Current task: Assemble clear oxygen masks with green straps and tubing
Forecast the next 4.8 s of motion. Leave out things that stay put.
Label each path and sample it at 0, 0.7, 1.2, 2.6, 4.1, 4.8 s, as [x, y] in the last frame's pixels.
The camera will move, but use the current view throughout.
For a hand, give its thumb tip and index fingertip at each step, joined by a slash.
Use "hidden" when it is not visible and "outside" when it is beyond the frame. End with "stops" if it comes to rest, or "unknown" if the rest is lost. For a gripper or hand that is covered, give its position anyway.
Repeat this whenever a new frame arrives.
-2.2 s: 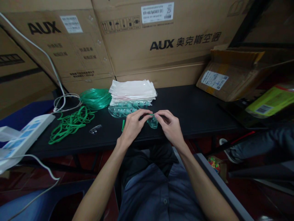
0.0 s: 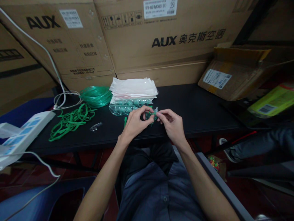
clear oxygen mask: [153, 115] [153, 114] [157, 116] [157, 116] [158, 110] [157, 111]
green elastic strap: [152, 114] [153, 114] [153, 113] [140, 116] [148, 118] [148, 119]
left hand: [152, 116]/[153, 113] [151, 116]/[152, 112] [148, 113]/[148, 107] [139, 118]/[138, 116] [151, 118]/[152, 118] [151, 119]/[152, 118]
right hand: [156, 114]/[157, 116] [159, 112]/[161, 110] [151, 123]/[155, 108] [154, 123]/[155, 106] [158, 115]/[156, 112] [158, 115]/[156, 112]

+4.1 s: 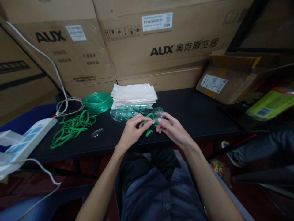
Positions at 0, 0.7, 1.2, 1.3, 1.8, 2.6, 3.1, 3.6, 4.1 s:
clear oxygen mask: [158, 115] [157, 116] [156, 116] [156, 117] [154, 118] [152, 119] [153, 121] stops
green elastic strap: [148, 123] [148, 124] [148, 125] [148, 125] [151, 134] [155, 137] [155, 136] [152, 134] [153, 136]
left hand: [151, 123]/[153, 123] [152, 124]/[153, 123] [151, 123]/[152, 123] [152, 124]/[153, 123] [153, 127]/[152, 114] [154, 128]/[154, 119] [154, 128]/[154, 121] stops
right hand: [158, 120]/[156, 117] [158, 120]/[156, 117] [156, 121]/[154, 116] [156, 121]/[154, 116] [155, 120]/[153, 122] [156, 123]/[155, 122] [159, 122]/[157, 124] [161, 120]/[163, 121] [159, 122]/[158, 123]

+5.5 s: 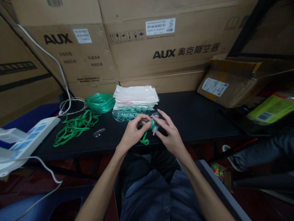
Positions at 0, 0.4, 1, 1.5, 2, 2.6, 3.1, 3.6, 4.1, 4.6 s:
clear oxygen mask: [155, 122] [155, 123] [160, 123] [165, 122] [163, 123] [162, 123] [163, 123] [173, 113] stops
green elastic strap: [145, 136] [144, 133] [149, 131] [157, 128] [159, 129] [158, 131] [158, 131] [168, 124] [165, 126] [166, 126]
coil of green tubing: hidden hidden hidden hidden hidden hidden hidden [97, 98] [97, 99] [87, 92]
left hand: [151, 123]/[151, 122] [146, 117]/[145, 119] [151, 122]/[152, 119] [154, 126]/[156, 124] [154, 127]/[157, 128] [155, 126]/[155, 127] [155, 127]/[155, 128] [104, 99]/[105, 100] [92, 100]/[84, 100] [82, 85]/[79, 84]
right hand: [156, 130]/[151, 117] [153, 130]/[152, 117] [165, 119]/[156, 117] [167, 116]/[161, 118] [156, 130]/[157, 118] [156, 127]/[154, 120] [155, 127]/[156, 120] [166, 111]/[167, 111] stops

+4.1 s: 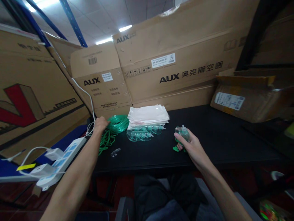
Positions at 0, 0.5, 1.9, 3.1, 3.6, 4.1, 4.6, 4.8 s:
clear oxygen mask: [182, 134] [183, 134] [189, 135] [183, 161] [168, 165] [185, 143] [182, 143] [182, 144]
green elastic strap: [178, 147] [178, 147] [193, 153] [201, 151] [188, 155] [191, 151] [184, 151] [183, 151]
coil of green tubing: [116, 120] [109, 116] [167, 153] [164, 153] [164, 153] stops
left hand: [111, 121]/[106, 121] [106, 111]/[103, 109] [149, 146]/[149, 146] [158, 144]/[162, 139] [168, 145]/[174, 142] [169, 143]/[173, 140] stops
right hand: [175, 133]/[176, 131] [176, 133]/[177, 131] [180, 142]/[180, 136] [181, 168]/[174, 162] [166, 171]/[163, 162] [180, 139]/[181, 142] [176, 143]/[174, 144] [175, 143]/[173, 143]

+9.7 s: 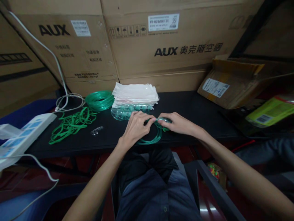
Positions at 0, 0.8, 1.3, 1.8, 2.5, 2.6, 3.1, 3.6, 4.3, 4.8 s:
clear oxygen mask: [164, 122] [168, 125] [168, 123] [168, 123] [176, 110] [176, 107] [186, 100] [190, 122] [178, 131] [184, 127]
green elastic strap: [165, 129] hidden hidden hidden [179, 123] [179, 121] [183, 118] [176, 122] [170, 132] [179, 131]
coil of green tubing: [150, 132] [152, 134] [155, 137] [157, 137] [159, 109] [159, 106] [166, 95] [167, 115] [163, 124] [170, 120]
left hand: [154, 119]/[155, 119] [141, 130]/[140, 127] [147, 127]/[149, 123] [150, 128]/[148, 125] [156, 95]/[153, 100] [156, 93]/[153, 98] [167, 122]/[169, 117] [154, 111]/[155, 112] [167, 116]/[166, 118] [169, 115]/[165, 111]
right hand: [159, 122]/[159, 125] [164, 128]/[163, 127] [165, 131]/[160, 120] [164, 133]/[164, 122] [164, 104]/[165, 104] [164, 101]/[166, 102] [174, 88]/[177, 91] [178, 110]/[180, 114] [168, 123]/[165, 119] [174, 118]/[176, 121]

